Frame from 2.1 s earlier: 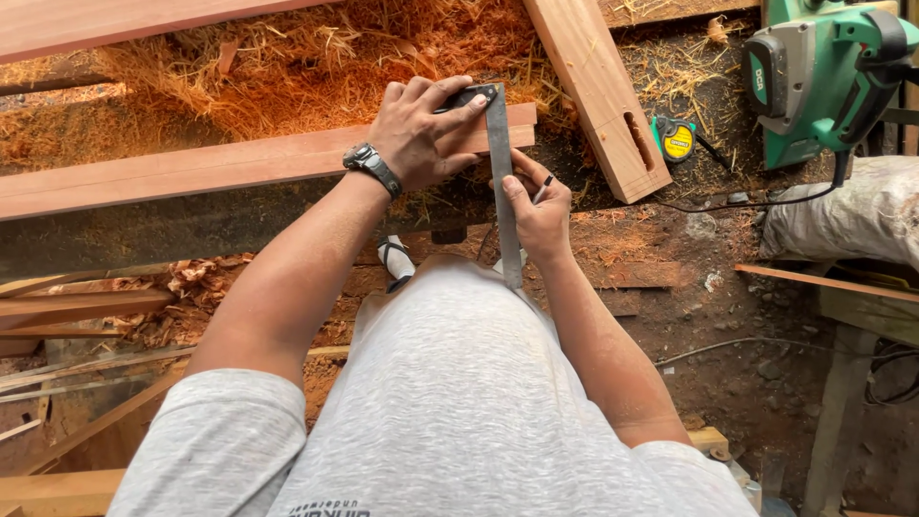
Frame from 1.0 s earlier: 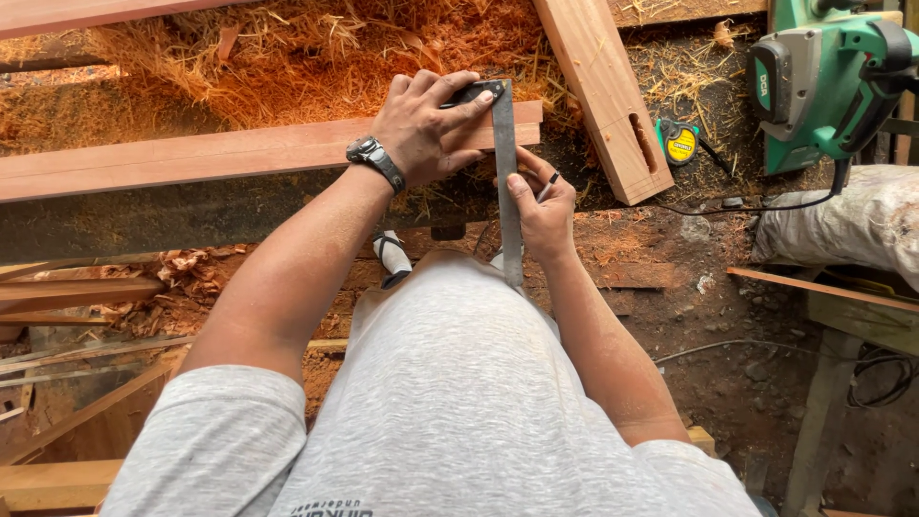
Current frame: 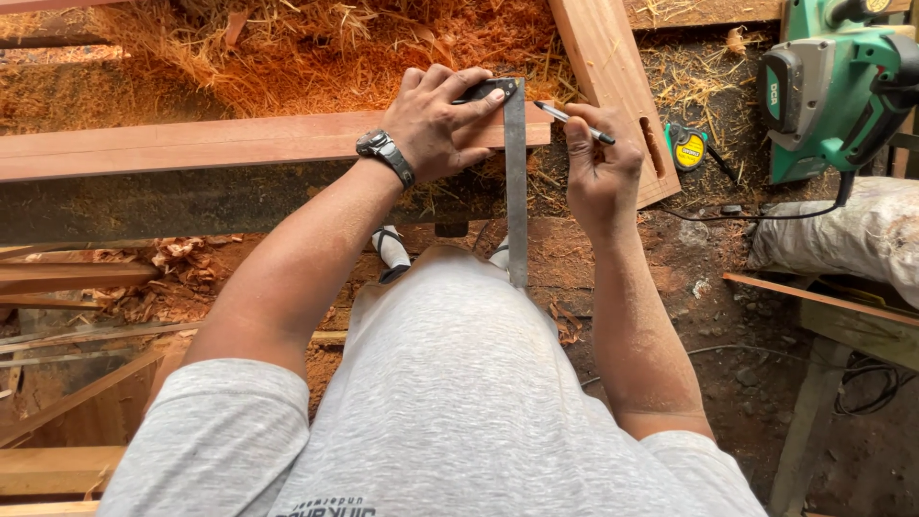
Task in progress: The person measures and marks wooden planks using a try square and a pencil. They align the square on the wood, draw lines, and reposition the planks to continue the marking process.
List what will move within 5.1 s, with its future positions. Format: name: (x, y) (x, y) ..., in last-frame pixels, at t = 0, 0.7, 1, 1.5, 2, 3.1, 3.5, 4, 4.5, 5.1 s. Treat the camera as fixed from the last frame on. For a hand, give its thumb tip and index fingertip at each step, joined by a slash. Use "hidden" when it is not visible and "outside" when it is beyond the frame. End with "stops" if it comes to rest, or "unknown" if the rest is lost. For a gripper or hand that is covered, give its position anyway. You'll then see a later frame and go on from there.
metal try square with black handle: (515, 158) (514, 157) (516, 157) (515, 156) (514, 155) (542, 156) stops
white and black marking pen: (574, 122) (557, 123) (558, 137) (570, 124) (557, 141) (646, 159) (622, 143) (601, 127) stops
left hand: (491, 155)/(504, 98) (489, 154)/(503, 98) (489, 154)/(504, 97) (490, 154)/(503, 97) (490, 155)/(503, 98) (515, 152)/(528, 95) stops
right hand: (574, 120)/(564, 111) (552, 122)/(548, 108) (552, 136)/(548, 125) (566, 123)/(561, 112) (549, 142)/(544, 132) (644, 157)/(637, 144) (618, 140)/(608, 125) (598, 128)/(592, 111) (593, 126)/(588, 107) (591, 130)/(589, 107)

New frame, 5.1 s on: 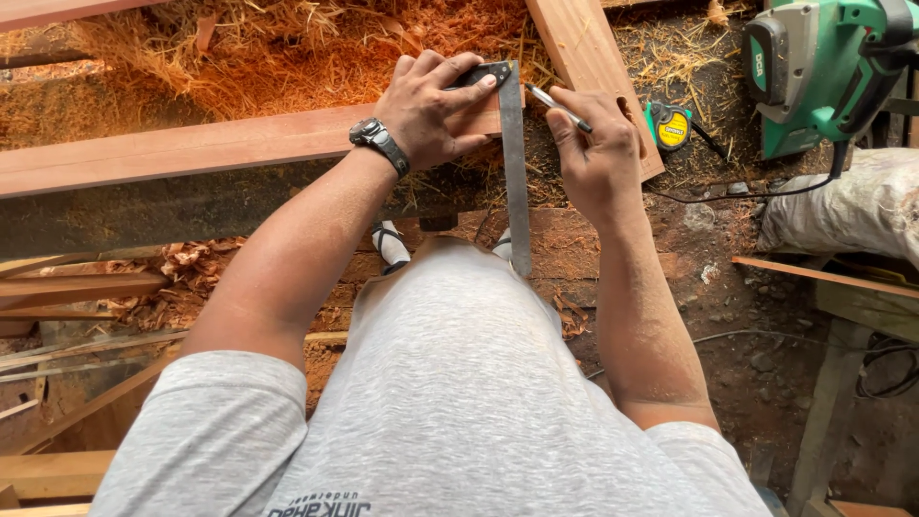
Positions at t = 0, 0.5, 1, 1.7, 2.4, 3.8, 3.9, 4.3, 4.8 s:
metal try square with black handle: (513, 144) (512, 142) (443, 136) outside outside outside outside outside outside
white and black marking pen: (560, 109) (605, 178) (526, 209) (442, 242) (138, 266) outside outside outside outside
left hand: (489, 143)/(495, 85) (482, 142)/(489, 57) (391, 112)/(380, 57) outside outside outside/(15, 366) outside outside outside
right hand: (553, 112)/(553, 89) (602, 175)/(593, 167) (583, 291)/(580, 298) (423, 259)/(433, 250) (125, 282)/(137, 274) outside outside outside outside

